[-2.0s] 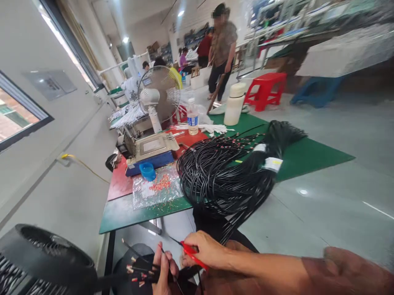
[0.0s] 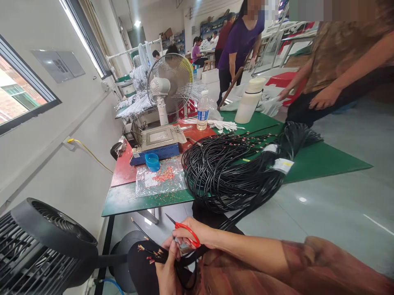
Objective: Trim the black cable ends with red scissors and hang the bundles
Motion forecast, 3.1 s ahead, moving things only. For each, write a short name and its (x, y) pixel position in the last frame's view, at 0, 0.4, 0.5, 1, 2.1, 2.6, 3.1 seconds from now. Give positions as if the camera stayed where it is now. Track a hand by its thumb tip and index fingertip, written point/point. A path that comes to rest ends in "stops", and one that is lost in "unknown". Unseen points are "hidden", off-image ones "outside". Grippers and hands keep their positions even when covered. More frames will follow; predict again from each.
red scissors: (183, 231) (183, 241) (182, 232) (181, 233) (179, 233) (170, 264) (168, 173)
bundle of black cables: (182, 261) (182, 261) (182, 261) (182, 262) (179, 263) (181, 253) (183, 246)
single black cable: hidden hidden hidden hidden hidden (161, 248) (176, 197)
left hand: (173, 240)/(174, 236) (169, 240)/(175, 251) (170, 240)/(173, 245) (171, 242)/(176, 253) (167, 243)/(170, 241) unknown
right hand: (172, 233)/(181, 244) (173, 250)/(185, 249) (171, 237)/(181, 245) unknown

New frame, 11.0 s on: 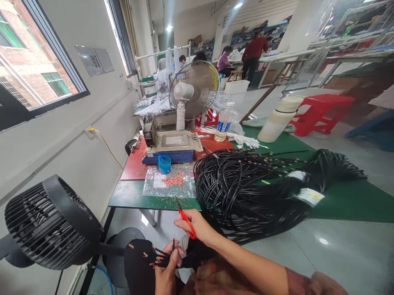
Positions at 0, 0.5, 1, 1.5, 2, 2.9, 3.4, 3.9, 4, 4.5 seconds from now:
red scissors: (186, 220) (184, 221) (183, 232) (187, 256) (188, 254) (184, 240) (180, 242) stops
bundle of black cables: (186, 262) (183, 264) (180, 266) (177, 268) (179, 269) (180, 268) (182, 272) stops
right hand: (174, 223)/(179, 228) (177, 220)/(183, 225) (174, 236)/(184, 239) (180, 267)/(190, 264) (180, 259)/(194, 265) (171, 243)/(181, 253) (168, 245)/(179, 257) (167, 239)/(177, 252) (167, 242)/(177, 255) (168, 241)/(174, 259)

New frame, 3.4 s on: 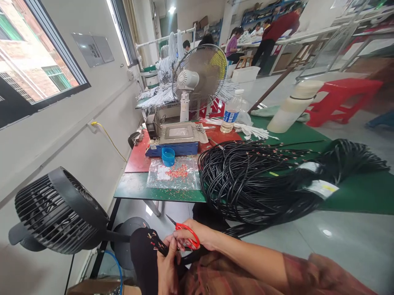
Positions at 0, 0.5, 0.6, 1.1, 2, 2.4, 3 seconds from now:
left hand: (174, 237)/(180, 243) (174, 238)/(179, 244) (173, 238)/(178, 245) (171, 238)/(177, 247) (171, 238)/(176, 248) (171, 237)/(176, 243) (170, 237)/(174, 238)

